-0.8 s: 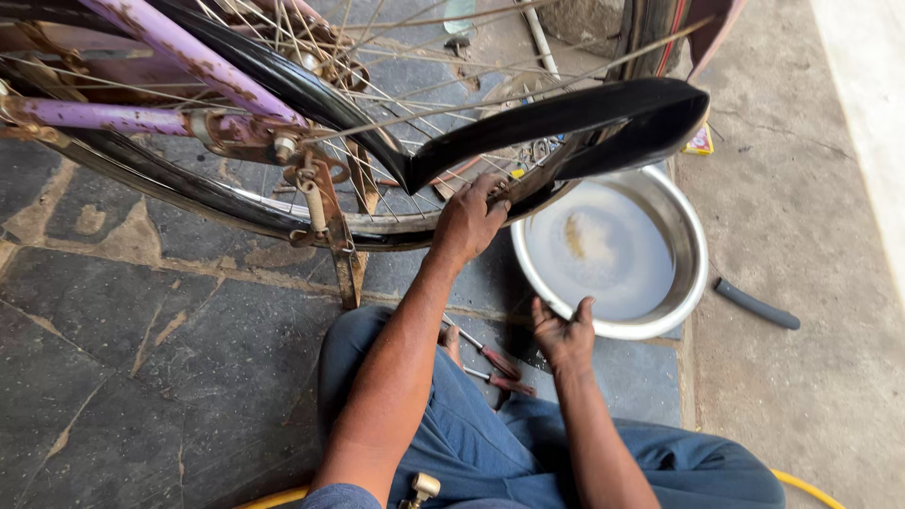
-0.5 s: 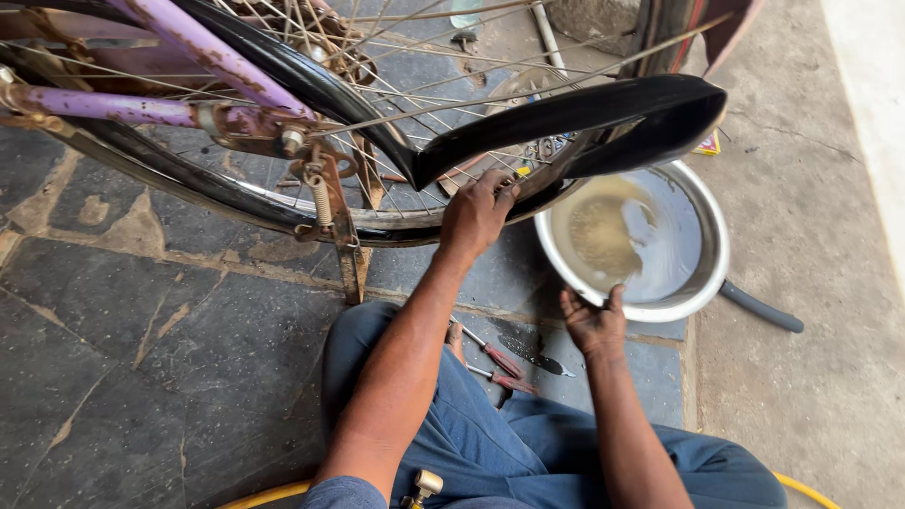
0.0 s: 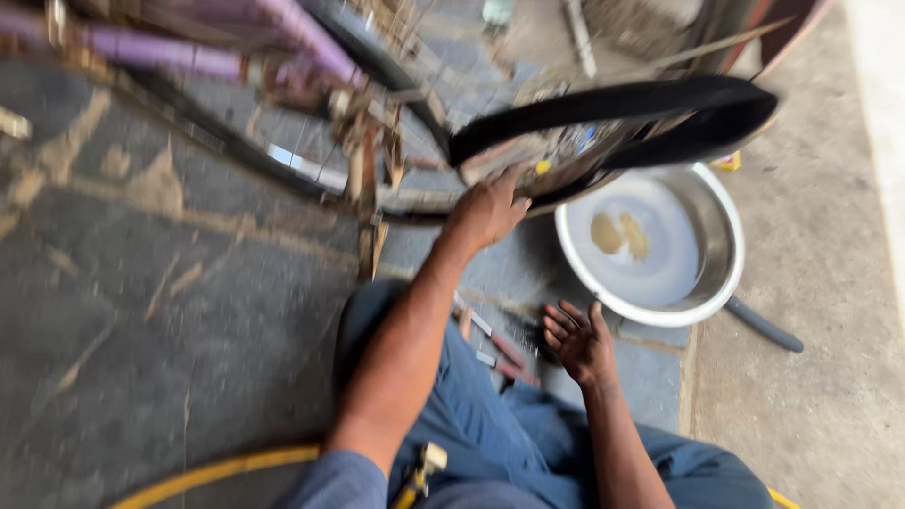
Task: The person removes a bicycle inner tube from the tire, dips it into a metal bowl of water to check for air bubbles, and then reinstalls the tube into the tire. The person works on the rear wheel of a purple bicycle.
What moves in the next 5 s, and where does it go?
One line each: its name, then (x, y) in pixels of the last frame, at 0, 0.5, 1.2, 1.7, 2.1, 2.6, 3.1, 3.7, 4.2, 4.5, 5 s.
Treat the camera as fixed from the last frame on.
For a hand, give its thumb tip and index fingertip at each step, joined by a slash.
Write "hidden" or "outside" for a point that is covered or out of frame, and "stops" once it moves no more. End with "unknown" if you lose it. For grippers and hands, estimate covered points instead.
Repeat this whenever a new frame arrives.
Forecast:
bicycle rear wheel with tire: (403, 88) (424, 46) (426, 34) (414, 40) (419, 78) (412, 80) (406, 44) outside outside outside (429, 45)
black rubber inner tube: (495, 127) (495, 127) (517, 114) (524, 113) (531, 110) (531, 113) (524, 98) (520, 92) (528, 89) (536, 102) (505, 60)
left hand: (528, 207)/(524, 169) (191, 114)/(97, 102) (244, 104)/(203, 114) (289, 163)/(252, 174) (454, 244)/(452, 205) (447, 237)/(450, 222) (467, 255)/(460, 206) (487, 241)/(483, 210) (204, 98)/(156, 89) (198, 76)/(169, 64) (351, 193)/(354, 177)
right hand: (600, 299)/(560, 299) (580, 252)/(531, 254) (616, 143)/(582, 146) (626, 193)/(625, 174) (473, 279)/(479, 262) (472, 248)/(485, 233) (516, 233)/(525, 207) (487, 253)/(492, 234) (565, 183)/(539, 192) (560, 173)/(519, 166) (638, 123)/(621, 121)

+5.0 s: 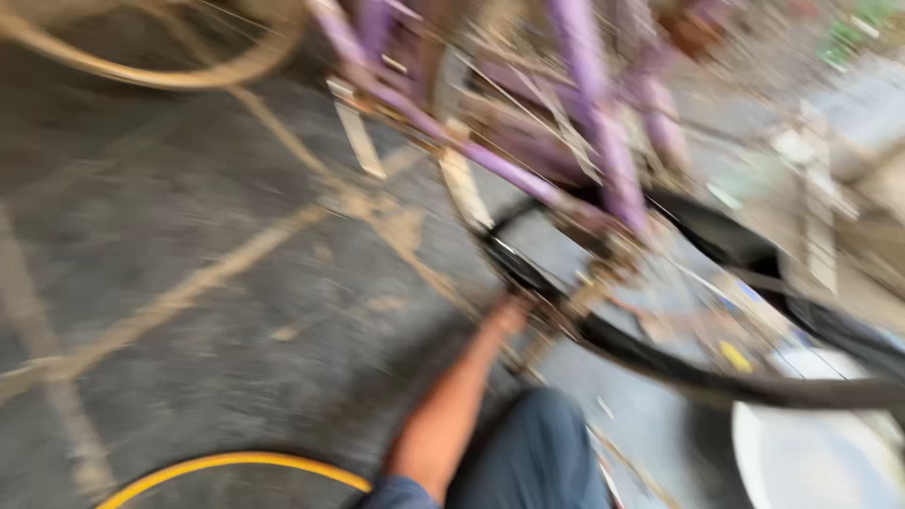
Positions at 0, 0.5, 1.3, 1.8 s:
bicycle rear wheel with tire: (665, 212) (657, 238) (652, 246) (646, 254)
black rubber inner tube: (735, 247) (761, 281) (763, 275) (779, 302)
left hand: (537, 301)/(544, 289) (649, 451)/(639, 428) (663, 423)/(652, 387) (616, 391)/(620, 366)
right hand: outside/(878, 363) (649, 479)/(650, 459) (676, 400)/(689, 383) (675, 394)/(692, 397)

